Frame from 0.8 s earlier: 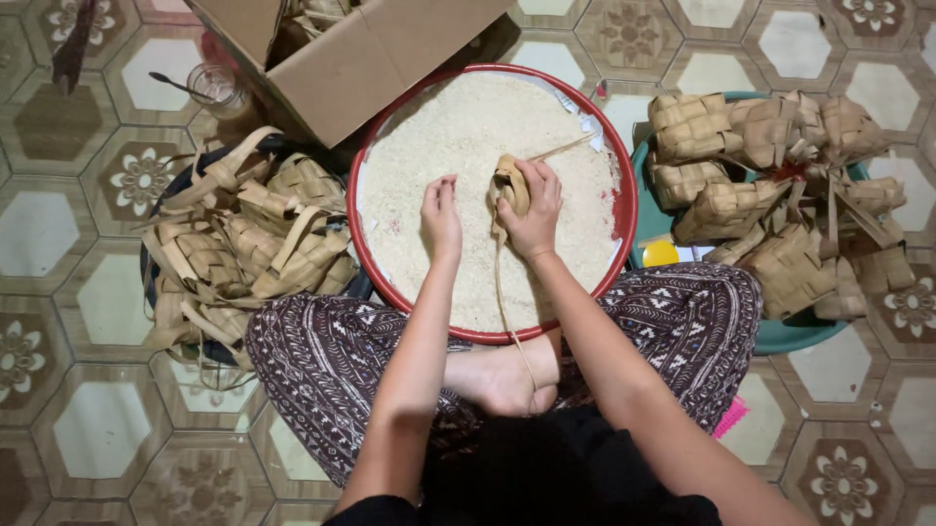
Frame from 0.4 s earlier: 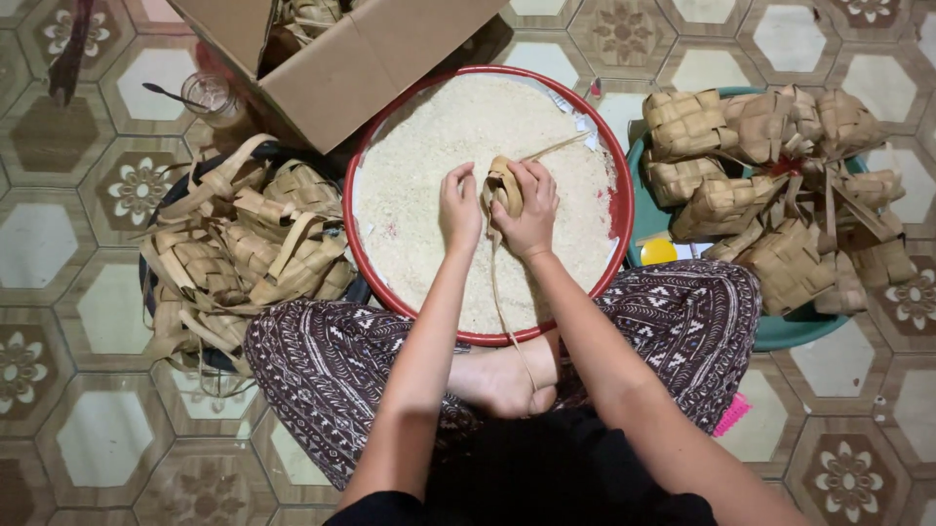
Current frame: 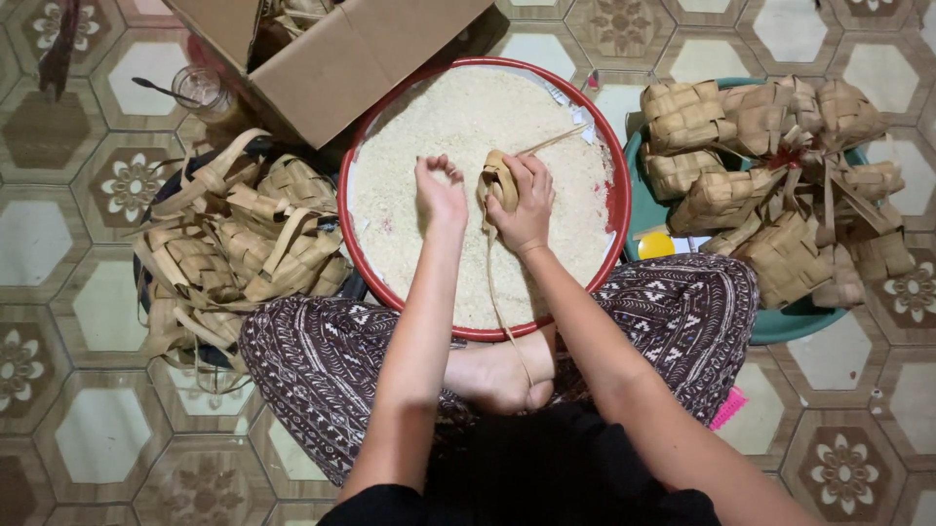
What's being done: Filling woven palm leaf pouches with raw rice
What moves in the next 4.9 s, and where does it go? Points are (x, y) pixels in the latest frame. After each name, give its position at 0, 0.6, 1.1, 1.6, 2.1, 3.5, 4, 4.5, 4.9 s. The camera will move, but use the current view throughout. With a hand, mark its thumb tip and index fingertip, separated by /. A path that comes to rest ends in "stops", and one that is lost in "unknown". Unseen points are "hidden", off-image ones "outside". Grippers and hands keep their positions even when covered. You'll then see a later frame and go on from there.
left hand: (418, 159)/(432, 163) (451, 100)/(478, 116) (443, 166)/(450, 157) (461, 128)/(492, 140) (461, 164)/(466, 164) (449, 176)/(451, 165) (423, 149)/(450, 164) (483, 125)/(501, 131) (441, 167)/(442, 162)

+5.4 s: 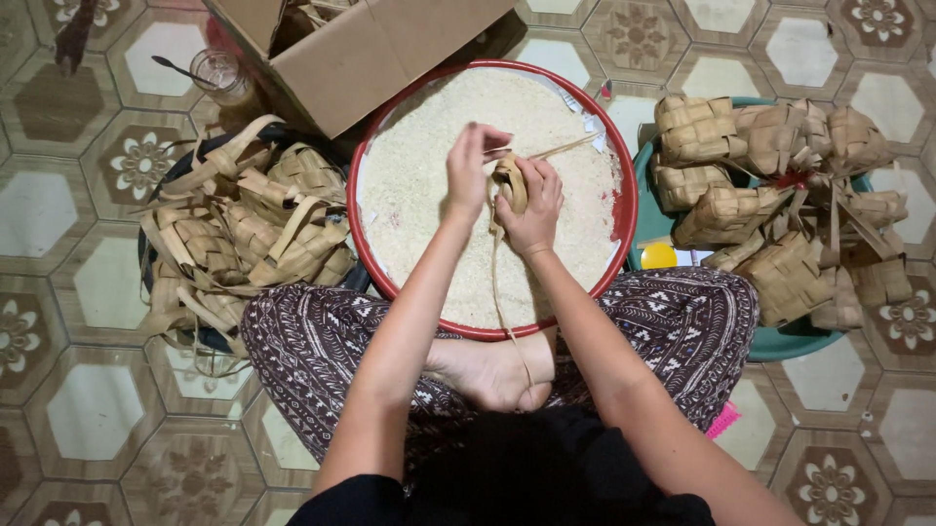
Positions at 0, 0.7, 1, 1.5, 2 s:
woven palm leaf pouch: (512, 183) (529, 174) (507, 156) (477, 170) (484, 168)
left hand: (475, 124)/(503, 136) (426, 175)/(424, 167) (430, 172)/(427, 166) (492, 172)/(474, 138) (525, 189)/(500, 152)
right hand: (493, 197)/(517, 160) (503, 184)/(538, 148) (505, 148)/(535, 119) (490, 168)/(502, 143) (514, 185)/(503, 167)

